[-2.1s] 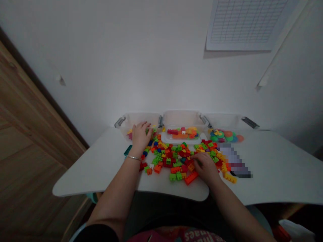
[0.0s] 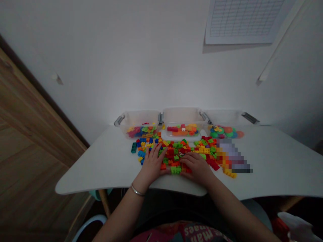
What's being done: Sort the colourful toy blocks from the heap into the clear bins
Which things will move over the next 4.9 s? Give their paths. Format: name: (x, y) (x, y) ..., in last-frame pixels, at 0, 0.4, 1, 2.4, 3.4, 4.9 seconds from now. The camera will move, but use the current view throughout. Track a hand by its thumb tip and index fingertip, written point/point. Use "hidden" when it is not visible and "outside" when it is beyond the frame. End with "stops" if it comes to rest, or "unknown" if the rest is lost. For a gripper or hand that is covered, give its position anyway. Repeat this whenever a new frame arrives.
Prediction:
left hand: (168, 171)/(167, 149) (169, 168)/(169, 151) (169, 158)/(167, 148) (167, 147)/(169, 145) stops
right hand: (180, 173)/(179, 163) (180, 170)/(180, 162) (186, 161)/(183, 157) (198, 120)/(197, 120) (188, 129)/(185, 127) (199, 124)/(198, 123)

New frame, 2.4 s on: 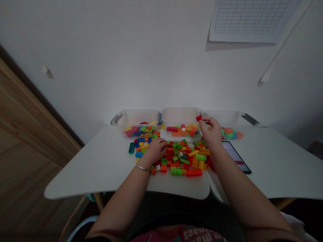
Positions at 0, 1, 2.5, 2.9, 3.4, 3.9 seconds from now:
lime green block: hidden hidden (201, 121) (191, 122) hidden hidden
right hand: (201, 121)/(199, 121) (191, 131)/(187, 128) (202, 125)/(200, 125) (195, 123)/(192, 122) (192, 130)/(189, 128) (185, 147)/(181, 146)

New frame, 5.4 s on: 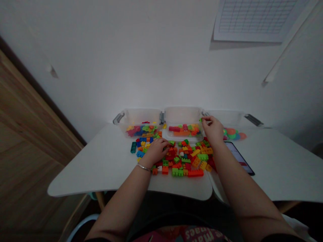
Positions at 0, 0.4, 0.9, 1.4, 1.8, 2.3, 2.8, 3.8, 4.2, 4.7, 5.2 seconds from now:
lime green block: (172, 143) (172, 143) (172, 142) (186, 124) (204, 117) hidden hidden hidden hidden hidden hidden
dark green block: (187, 142) (187, 142) (187, 142) (187, 142) (187, 142) (187, 142) (186, 141) (204, 125) (206, 116) (200, 127) (200, 127)
right hand: (203, 120)/(203, 119) (193, 125)/(190, 124) (173, 144)/(171, 140) (187, 127)/(187, 122) (204, 119)/(205, 116) (202, 121)/(202, 118) (188, 142)/(186, 137) (203, 128)/(204, 123) (205, 119)/(205, 114) (202, 121)/(204, 115) (187, 141)/(185, 136)

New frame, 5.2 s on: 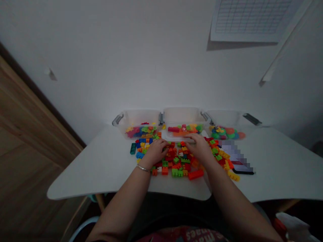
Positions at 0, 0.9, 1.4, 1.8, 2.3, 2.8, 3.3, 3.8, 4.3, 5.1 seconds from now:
small orange block: hidden (186, 145) (207, 122) hidden hidden hidden hidden hidden hidden hidden
lime green block: hidden hidden (176, 161) (176, 161) (176, 161) (176, 160) (193, 137) (205, 116) hidden hidden
right hand: (186, 141)/(184, 137) (186, 145)/(184, 145) (206, 124)/(210, 122) (199, 124)/(196, 120) (188, 137)/(185, 136) (177, 163)/(174, 160) (192, 139)/(194, 137) (203, 118)/(208, 116) (201, 122)/(202, 120) (197, 153)/(196, 150)

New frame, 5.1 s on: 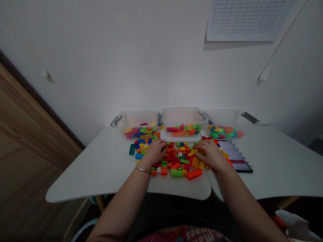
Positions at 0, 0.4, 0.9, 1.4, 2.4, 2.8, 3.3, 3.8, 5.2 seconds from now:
long yellow block: (192, 153) (192, 153) hidden hidden hidden (195, 151) (207, 126) (186, 122) (182, 121)
left hand: (167, 149)/(169, 146) (167, 149)/(169, 146) (167, 149)/(169, 146) (168, 149)/(170, 146) (174, 149)/(179, 142) (175, 151)/(177, 146) (168, 149)/(170, 144) (167, 150)/(169, 145) (161, 144)/(162, 145)
right hand: (196, 153)/(195, 150) (195, 153)/(195, 150) (194, 153)/(193, 150) (195, 151)/(194, 151) (189, 149)/(186, 148) (190, 149)/(189, 149) (206, 131)/(212, 133) (193, 120)/(191, 122) (177, 144)/(177, 140)

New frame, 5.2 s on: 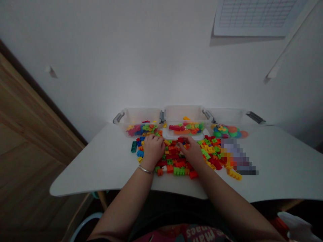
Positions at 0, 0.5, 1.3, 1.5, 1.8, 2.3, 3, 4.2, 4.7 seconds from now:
red block: (181, 141) (199, 114) (173, 125) stops
small yellow block: hidden (182, 143) hidden hidden hidden (187, 143) (192, 123) hidden hidden
small yellow block: hidden hidden hidden hidden hidden hidden (174, 143) (177, 143) (204, 115)
left hand: (163, 142)/(164, 143) (164, 145)/(166, 143) (166, 146)/(167, 144) (166, 146)/(167, 144) (166, 147)/(167, 143) (166, 147)/(167, 144) (166, 147)/(167, 144) (168, 146)/(171, 145) (167, 147)/(169, 146)
right hand: (180, 143)/(179, 138) (198, 117)/(201, 113) (182, 136)/(180, 133) (183, 147)/(181, 145) (183, 147)/(183, 145) (188, 142)/(186, 142) (204, 115)/(206, 116) (177, 145)/(176, 141) (203, 120)/(206, 119)

